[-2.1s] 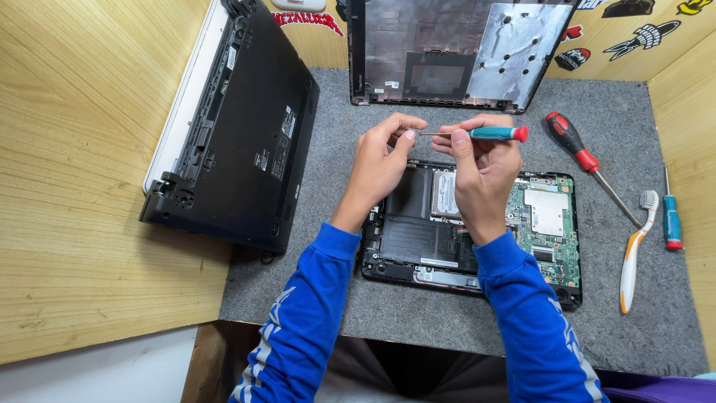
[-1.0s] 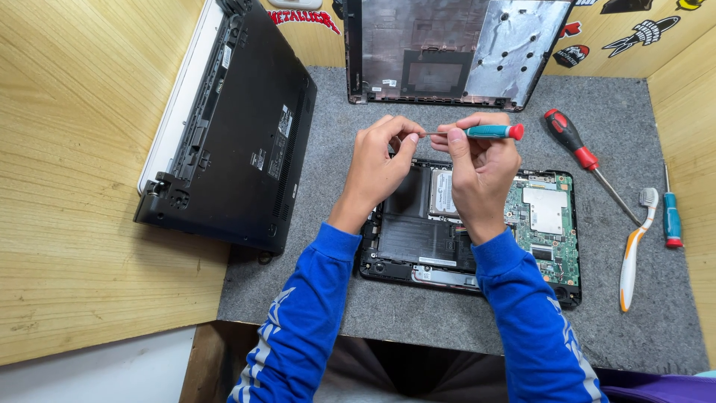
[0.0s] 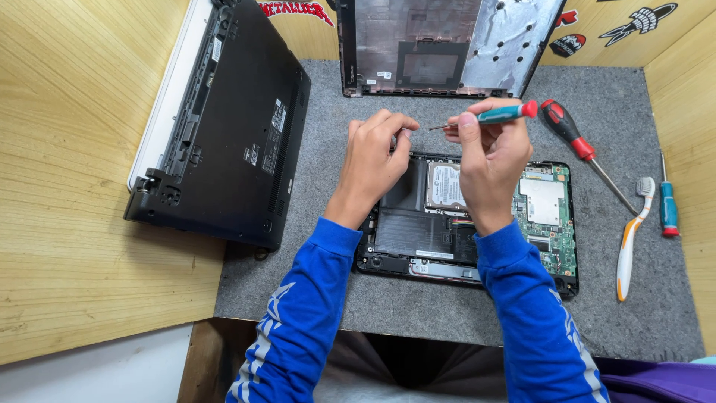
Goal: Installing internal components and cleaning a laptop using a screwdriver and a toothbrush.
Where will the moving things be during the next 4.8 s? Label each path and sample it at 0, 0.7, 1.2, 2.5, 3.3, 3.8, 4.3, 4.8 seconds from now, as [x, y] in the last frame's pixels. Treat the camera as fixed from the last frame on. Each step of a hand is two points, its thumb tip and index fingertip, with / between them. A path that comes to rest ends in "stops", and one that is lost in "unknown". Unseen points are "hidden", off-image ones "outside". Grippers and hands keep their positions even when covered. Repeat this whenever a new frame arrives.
small teal screwdriver with red cap: [490, 116] [549, 124] [539, 123] [552, 122] [580, 118] stops
left hand: [406, 132]/[419, 127] [435, 160]/[435, 147] [441, 173]/[444, 158] [423, 172]/[439, 157] [507, 239]/[502, 220] [499, 227]/[502, 234] [508, 229]/[519, 217] [512, 232]/[521, 215]
right hand: [466, 111]/[470, 112] [529, 124]/[532, 123] [517, 125]/[521, 124] [527, 124]/[533, 129] [556, 115]/[562, 119] stops

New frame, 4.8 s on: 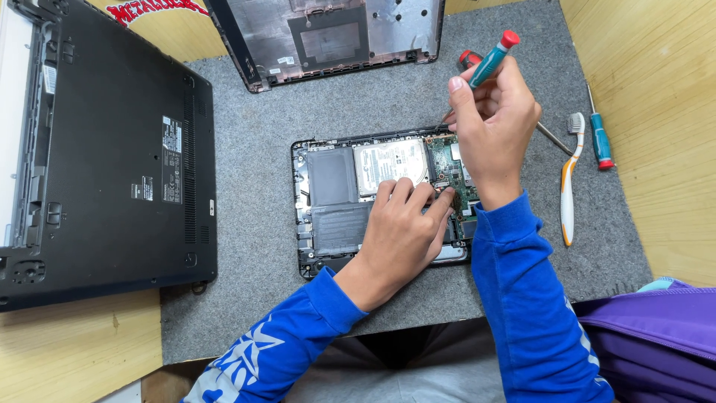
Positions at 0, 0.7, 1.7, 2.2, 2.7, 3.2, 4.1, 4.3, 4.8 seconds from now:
left hand: [447, 208]/[452, 188] [446, 210]/[435, 200] [429, 207]/[431, 209] [448, 206]/[435, 168] [282, 124]/[287, 129] [292, 134]/[299, 139] stops

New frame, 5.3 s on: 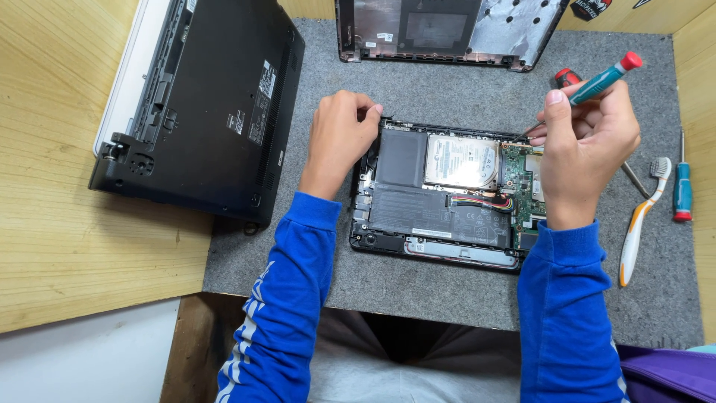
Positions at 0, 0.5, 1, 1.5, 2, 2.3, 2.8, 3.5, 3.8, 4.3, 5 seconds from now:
small teal screwdriver with red cap: [588, 91] [627, 89] [657, 92] [655, 103] [653, 105] [657, 99] [663, 100] [654, 100] [653, 101] [540, 86] [481, 102]
left hand: [379, 108]/[379, 117] [380, 103]/[374, 112] [422, 122]/[420, 121] [420, 112]/[416, 116] [404, 93]/[390, 107] [373, 102]/[352, 116] [362, 113]/[346, 106] [365, 134]/[369, 135] [363, 131]/[367, 133] [366, 108]/[355, 128] [365, 139]/[363, 138]
right hand: [558, 89]/[565, 100] [595, 87]/[597, 95] [624, 90]/[628, 98] [626, 98]/[625, 106] [624, 100]/[626, 108] [630, 95]/[632, 101] [637, 96]/[637, 99] [627, 97]/[630, 101] [625, 100]/[629, 107] [512, 83]/[516, 88] [456, 105]/[464, 112]

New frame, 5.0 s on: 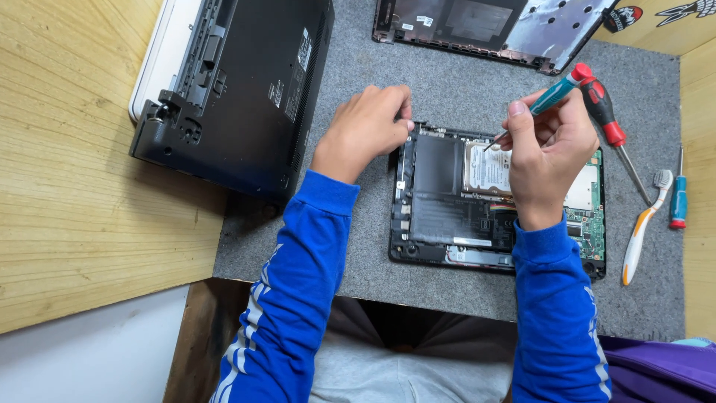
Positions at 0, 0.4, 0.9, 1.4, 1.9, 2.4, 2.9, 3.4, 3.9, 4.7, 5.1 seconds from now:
small teal screwdriver with red cap: [546, 101] [559, 103] [576, 101] [625, 96] [682, 105] [683, 106] [618, 101] [554, 105] [547, 107] [528, 108] [528, 105]
opened laptop with exposed motherboard: [499, 199] [498, 190] [498, 190] [504, 192] [479, 161] [486, 153] [456, 151] stops
left hand: [400, 126]/[400, 126] [392, 57]/[374, 71] [398, 60]/[405, 64] [498, 163]/[495, 125] [469, 128]/[448, 86] [451, 59]/[431, 72] [415, 73]/[405, 81] [414, 80]/[403, 83] [414, 80]/[405, 84] [452, 97]/[447, 99] [496, 142]/[495, 131]
right hand: [519, 101]/[525, 109] [530, 100]/[538, 110] [549, 96]/[550, 104] [599, 93]/[598, 100] [660, 95]/[654, 103] [656, 96]/[654, 104] [583, 96]/[584, 101] [526, 106]/[531, 111] [520, 107]/[525, 112] [490, 113]/[529, 135] [490, 110]/[525, 136]

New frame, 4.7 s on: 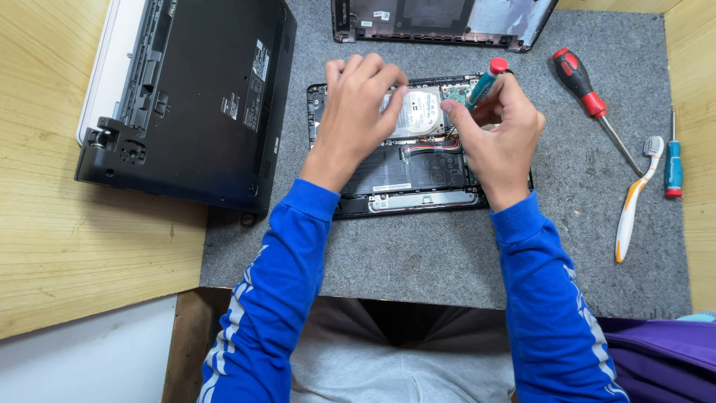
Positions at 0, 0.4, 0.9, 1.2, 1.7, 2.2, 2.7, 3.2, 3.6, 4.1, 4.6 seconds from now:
small teal screwdriver with red cap: [480, 90] [481, 86] [476, 87] [476, 95] [483, 90] [482, 88] [484, 99] [482, 90] [498, 87] [516, 81] [550, 108]
left hand: [404, 88]/[400, 90] [455, 127]/[452, 117] [455, 125]/[453, 127] [460, 130]/[460, 120] [463, 128]/[443, 137] [468, 132]/[453, 131] [462, 131]/[458, 122] [457, 127]/[458, 125] [449, 117]/[460, 119] [454, 127]/[458, 128] [458, 123]/[461, 127]
right hand: [444, 99]/[484, 116] [445, 96]/[483, 118] [466, 98]/[467, 68] [449, 98]/[482, 87] [450, 95]/[490, 102] [457, 96]/[494, 95] [449, 100]/[495, 92] [456, 100]/[468, 87] [468, 88]/[504, 96] [486, 79]/[513, 84] [537, 105]/[557, 98]

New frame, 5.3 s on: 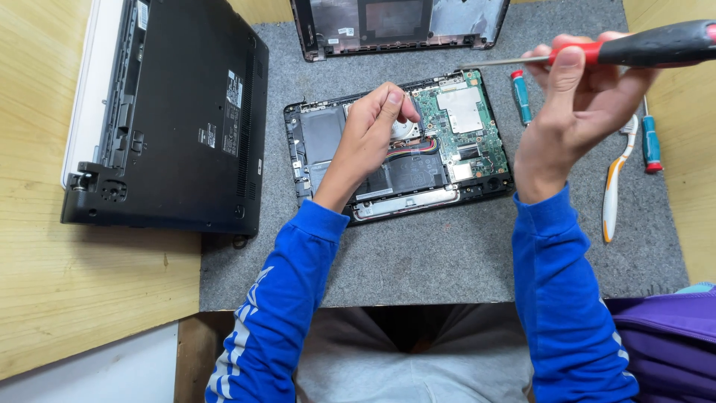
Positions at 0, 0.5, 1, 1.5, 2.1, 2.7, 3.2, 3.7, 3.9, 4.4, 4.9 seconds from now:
large red and black screwdriver: [587, 54] [538, 72] [526, 78] [534, 72] [536, 73] [520, 73] [503, 76] [482, 78] [455, 91] [449, 84] [444, 84]
left hand: [399, 91]/[414, 118] [401, 91]/[418, 104] [403, 92]/[417, 109] [418, 106]/[424, 90] [409, 101]/[418, 100] [403, 114]/[416, 108] [415, 131]/[421, 127] [431, 131]/[430, 124] [437, 126]/[434, 124] [444, 130]/[441, 112] [439, 126]/[439, 120]
right hand: [577, 48]/[604, 42] [523, 70]/[549, 61] [510, 78]/[539, 65] [518, 74]/[549, 61] [520, 74]/[549, 61] [500, 67]/[535, 57] [479, 72]/[512, 68] [455, 78]/[497, 73] [427, 94]/[463, 88] [427, 91]/[462, 84] [428, 99]/[434, 81]

